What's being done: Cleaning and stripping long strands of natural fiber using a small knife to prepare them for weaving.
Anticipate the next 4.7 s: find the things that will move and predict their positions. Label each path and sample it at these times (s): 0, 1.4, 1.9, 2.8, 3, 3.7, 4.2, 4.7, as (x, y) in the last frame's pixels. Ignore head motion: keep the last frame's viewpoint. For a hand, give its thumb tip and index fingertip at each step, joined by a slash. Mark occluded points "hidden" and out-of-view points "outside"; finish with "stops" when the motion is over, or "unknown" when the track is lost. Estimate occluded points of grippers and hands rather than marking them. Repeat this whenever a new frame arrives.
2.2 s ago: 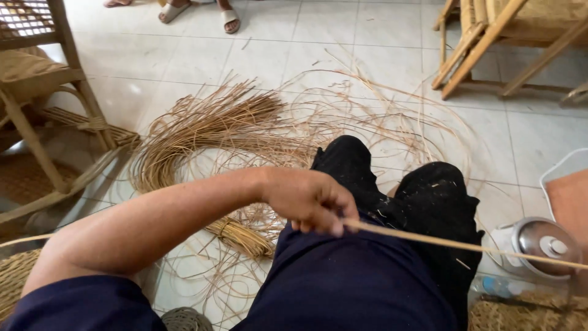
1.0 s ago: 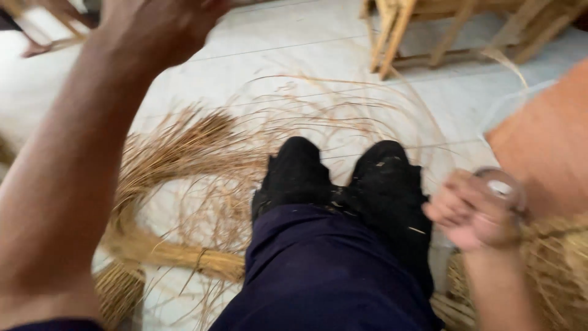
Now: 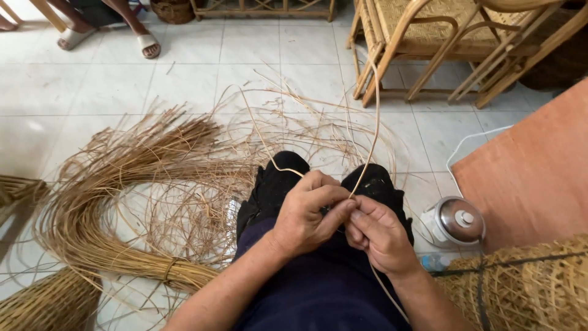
long thin rattan strand: (353, 193) (347, 219) (349, 199) (343, 219) (350, 201) (347, 230) (345, 195) (350, 224)
left hand: (352, 206)/(352, 201) (347, 208)/(332, 207) (357, 205)/(342, 213) (333, 191)/(331, 199) (360, 213)/(347, 210) (322, 185)/(316, 192) (354, 204)/(345, 208) (327, 204)/(322, 206)
right hand: (354, 215)/(339, 210) (361, 228)/(337, 216) (356, 226)/(344, 231) (351, 227)/(340, 227) (358, 222)/(341, 228) (367, 246)/(352, 239) (350, 224)/(350, 234) (371, 234)/(362, 239)

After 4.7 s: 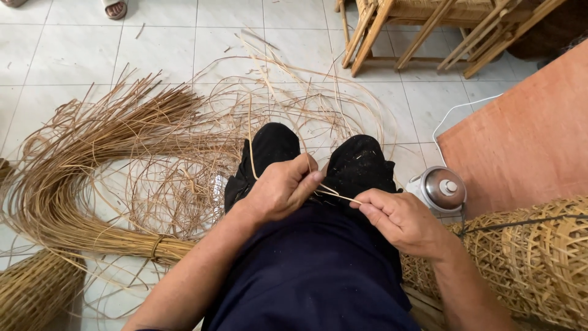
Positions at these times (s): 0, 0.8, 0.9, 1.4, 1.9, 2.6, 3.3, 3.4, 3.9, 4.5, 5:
long thin rattan strand: (342, 197) (343, 184) (355, 186) (344, 184) (342, 180) (336, 189) (341, 192) (341, 193) (337, 177) (341, 187) (342, 205)
left hand: (318, 176)/(313, 179) (306, 180)/(322, 166) (300, 164)/(314, 151) (356, 197)/(356, 181) (357, 185)/(357, 192) (353, 197)/(338, 197) (325, 176)/(321, 188) (335, 188)/(329, 195) (356, 180)/(346, 183) (349, 194)/(336, 190) (333, 190)/(323, 201)
right hand: (364, 206)/(354, 211) (384, 194)/(377, 200) (376, 194)/(368, 198) (363, 197)/(356, 202) (361, 199)/(354, 198) (355, 210)/(341, 205) (364, 210)/(349, 207) (358, 200)/(344, 203) (359, 189)/(342, 191) (362, 203)/(345, 203) (365, 208)/(350, 211)

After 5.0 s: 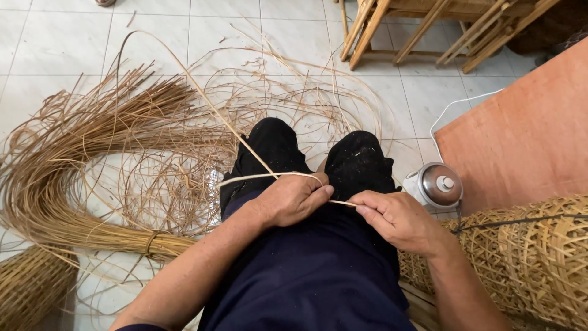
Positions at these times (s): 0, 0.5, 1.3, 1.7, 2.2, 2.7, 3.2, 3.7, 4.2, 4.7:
long thin rattan strand: (340, 202) (356, 198) (349, 192) (348, 186) (344, 194) (342, 195) (346, 193) (340, 199) (352, 194) (336, 182)
left hand: (330, 187)/(320, 198) (346, 189)/(335, 195) (323, 166)/(313, 176) (348, 181)/(332, 174) (337, 168)/(328, 182) (342, 170)/(332, 182) (354, 204)/(346, 189) (336, 175)/(325, 178) (344, 194)/(339, 193) (350, 197)/(334, 193)
right hand: (362, 206)/(348, 208) (377, 206)/(366, 204) (379, 202)/(366, 202) (357, 195)/(349, 197) (355, 198)/(347, 204) (352, 203)/(339, 207) (354, 204)/(335, 197) (353, 207)/(336, 205) (360, 203)/(341, 200) (349, 211)/(333, 206)

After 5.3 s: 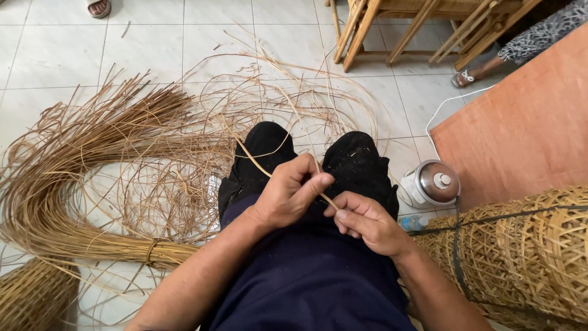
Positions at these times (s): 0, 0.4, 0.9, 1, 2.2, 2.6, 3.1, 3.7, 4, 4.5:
long thin rattan strand: (329, 200) (333, 203) (337, 189) (334, 187) (328, 191) (332, 196) (332, 191) (336, 172) (343, 176) (327, 187)
left hand: (328, 180)/(317, 189) (329, 196)/(314, 189) (339, 173)/(330, 178) (326, 162)/(320, 169) (317, 152)/(321, 167) (320, 181)/(309, 183) (339, 177)/(328, 187) (338, 188)/(325, 189) (344, 190)/(330, 189) (327, 166)/(320, 174)
right hand: (341, 211)/(330, 216) (345, 209)/(338, 218) (346, 197)/(335, 205) (351, 197)/(338, 207) (343, 203)/(327, 201) (352, 208)/(335, 211) (341, 197)/(326, 199) (337, 198)/(324, 199) (339, 198)/(330, 200) (338, 197)/(319, 189)

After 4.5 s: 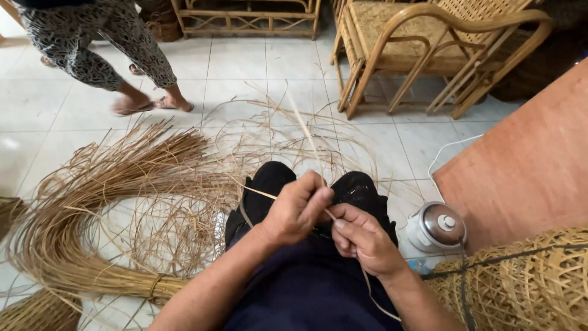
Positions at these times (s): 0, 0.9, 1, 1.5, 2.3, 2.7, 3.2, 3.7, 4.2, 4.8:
long thin rattan strand: (329, 213) (332, 210) (335, 200) (319, 225) (327, 227) (323, 232) (319, 232) (318, 221) stops
left hand: (328, 194)/(322, 201) (338, 217)/(327, 204) (334, 207)/(330, 208) (309, 186)/(311, 194) (319, 209)/(309, 214) (312, 213)/(301, 227) (282, 210)/(280, 234) (313, 211)/(303, 229) (312, 212)/(307, 232) (299, 200)/(290, 212)
right hand: (339, 224)/(322, 217) (340, 220)/(328, 221) (342, 218)/(328, 217) (338, 237)/(324, 238) (344, 236)/(336, 246) (345, 240)/(338, 250) (361, 244)/(355, 254) (324, 231)/(321, 233) stops

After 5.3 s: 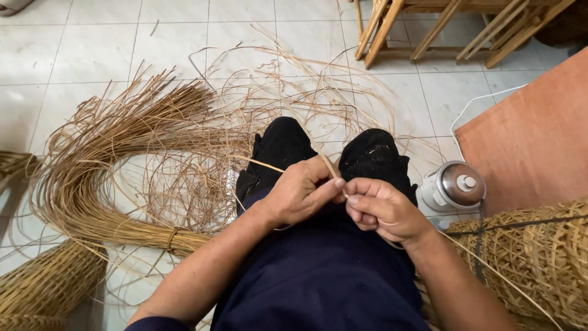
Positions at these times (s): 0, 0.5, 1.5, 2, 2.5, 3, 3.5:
long thin rattan strand: (342, 190) (337, 187) (325, 194) (339, 189) (333, 186) (328, 189) (329, 182)
left hand: (341, 182)/(337, 194) (338, 191)/(333, 195) (319, 159)/(314, 178) (325, 179)/(321, 172) (325, 163)/(328, 173) (313, 183)/(298, 177) (328, 165)/(325, 177)
right hand: (351, 197)/(345, 202) (349, 201)/(339, 202) (344, 204)/(329, 204) (355, 200)/(335, 192) (346, 194)/(328, 190) (349, 201)/(331, 200) (338, 188)/(323, 184)

